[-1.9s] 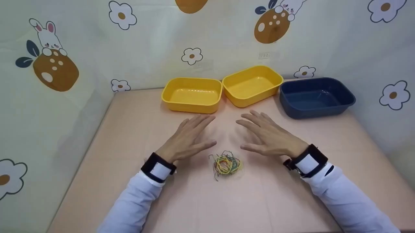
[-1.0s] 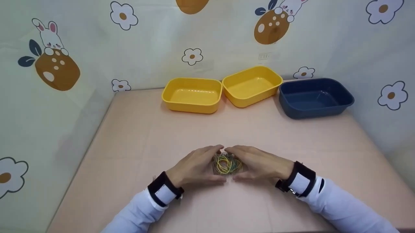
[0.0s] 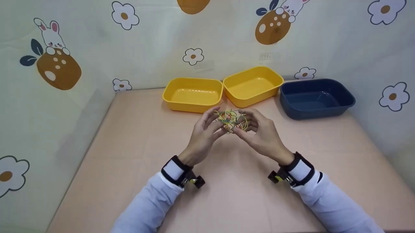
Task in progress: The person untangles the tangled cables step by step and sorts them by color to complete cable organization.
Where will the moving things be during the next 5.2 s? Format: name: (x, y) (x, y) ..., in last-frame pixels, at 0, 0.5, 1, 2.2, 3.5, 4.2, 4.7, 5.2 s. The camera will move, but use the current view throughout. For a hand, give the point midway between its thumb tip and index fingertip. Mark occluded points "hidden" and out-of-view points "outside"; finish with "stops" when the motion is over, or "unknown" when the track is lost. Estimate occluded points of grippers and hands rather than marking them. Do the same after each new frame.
tangled bundle of colored cables: (231, 121) (223, 130) (221, 134) (210, 127) (210, 128) (206, 126) (201, 125) (194, 121)
yellow cable: hidden hidden hidden (234, 132) (240, 127) (246, 123) (249, 118) (266, 108)
left hand: (219, 116) (218, 121) (224, 125) (217, 125) (215, 123) (205, 119) (203, 118) (195, 114)
right hand: (233, 124) (226, 133) (229, 134) (245, 123) (262, 113) (274, 106) (283, 101) (296, 96)

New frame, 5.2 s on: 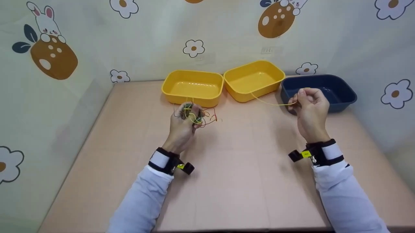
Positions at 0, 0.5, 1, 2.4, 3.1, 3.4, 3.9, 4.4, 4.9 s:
tangled bundle of colored cables: (194, 115) (194, 114) (205, 123) (200, 119) (198, 119) (195, 117) (195, 117) (197, 120) (192, 116)
yellow cable: (267, 103) (284, 93) (265, 110) (228, 126) (239, 103) (240, 102) (244, 102) (271, 89) (308, 73)
red cable: (213, 116) (215, 115) (224, 132) (221, 125) (220, 123) (217, 120) (218, 121) (224, 115) (215, 116)
left hand: (195, 108) (195, 106) (212, 116) (206, 111) (205, 113) (201, 110) (202, 110) (207, 115) (199, 109)
right hand: (298, 91) (314, 83) (293, 91) (240, 130) (255, 115) (266, 108) (274, 104) (295, 89) (336, 81)

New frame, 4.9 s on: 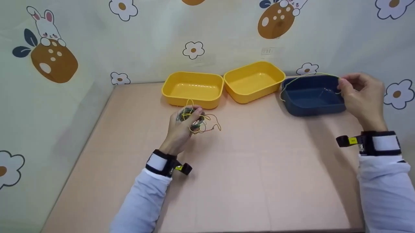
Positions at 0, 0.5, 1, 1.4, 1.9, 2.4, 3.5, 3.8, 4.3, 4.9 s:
yellow cable: (308, 74) (325, 75) (310, 95) (312, 89) stops
red cable: (215, 118) (216, 117) (217, 117) (218, 117) (223, 119) (221, 119) (226, 111) (227, 115) (234, 108) (237, 110)
left hand: (199, 111) (199, 111) (199, 111) (200, 111) (205, 113) (205, 113) (207, 116) (203, 113) (202, 114) (196, 111)
right hand: (337, 82) (348, 76) (325, 96) (331, 97) (273, 101) (224, 132) (235, 115) (238, 121) (255, 107) (260, 112)

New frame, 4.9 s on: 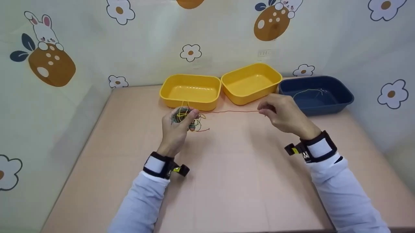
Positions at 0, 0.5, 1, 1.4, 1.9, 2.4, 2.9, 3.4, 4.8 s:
tangled bundle of colored cables: (186, 118) (180, 116) (179, 115) (179, 115) (182, 116) (184, 117) (186, 117) (198, 115) (202, 110)
red cable: (232, 111) (232, 107) (255, 79) (261, 64) (252, 75) (237, 78) (246, 79) stops
left hand: (194, 113) (187, 110) (185, 108) (185, 108) (188, 109) (190, 111) (193, 111) (205, 109) (214, 112)
right hand: (257, 113) (263, 110) (277, 96) (278, 78) (257, 79) (238, 88) (237, 91) (225, 116) (247, 101)

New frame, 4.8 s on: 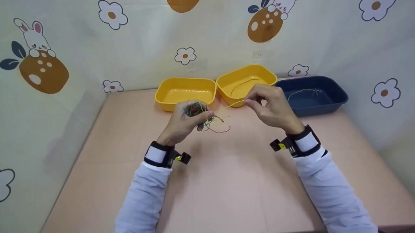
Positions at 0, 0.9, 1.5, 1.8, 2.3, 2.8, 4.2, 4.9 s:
tangled bundle of colored cables: (198, 114) (178, 104) (167, 100) (174, 104) (192, 109) (183, 106) (177, 104) (177, 104)
yellow cable: (228, 107) (233, 97) (224, 94) (227, 88) (227, 99) (227, 87) (304, 78) (307, 90)
left hand: (210, 116) (186, 98) (175, 95) (185, 99) (202, 103) (193, 103) (186, 101) (186, 100)
right hand: (242, 104) (259, 95) (267, 88) (266, 87) (253, 97) (265, 88) (334, 78) (329, 88)

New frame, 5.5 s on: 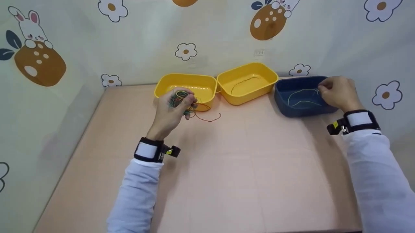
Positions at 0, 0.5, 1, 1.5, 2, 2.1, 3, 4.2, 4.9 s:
tangled bundle of colored cables: (182, 102) (191, 104) (193, 104) (190, 103) (184, 102) (184, 102) (159, 93) (169, 95) (173, 96)
yellow cable: hidden (213, 107) (219, 104) (219, 102) (219, 94) (219, 95) (240, 71) (310, 93) (314, 104)
left hand: (192, 99) (201, 101) (201, 100) (199, 100) (194, 98) (193, 97) (162, 85) (174, 87) (178, 88)
right hand: (316, 88) (248, 100) (230, 104) (238, 96) (248, 91) (247, 93) (265, 82) (341, 86) (332, 89)

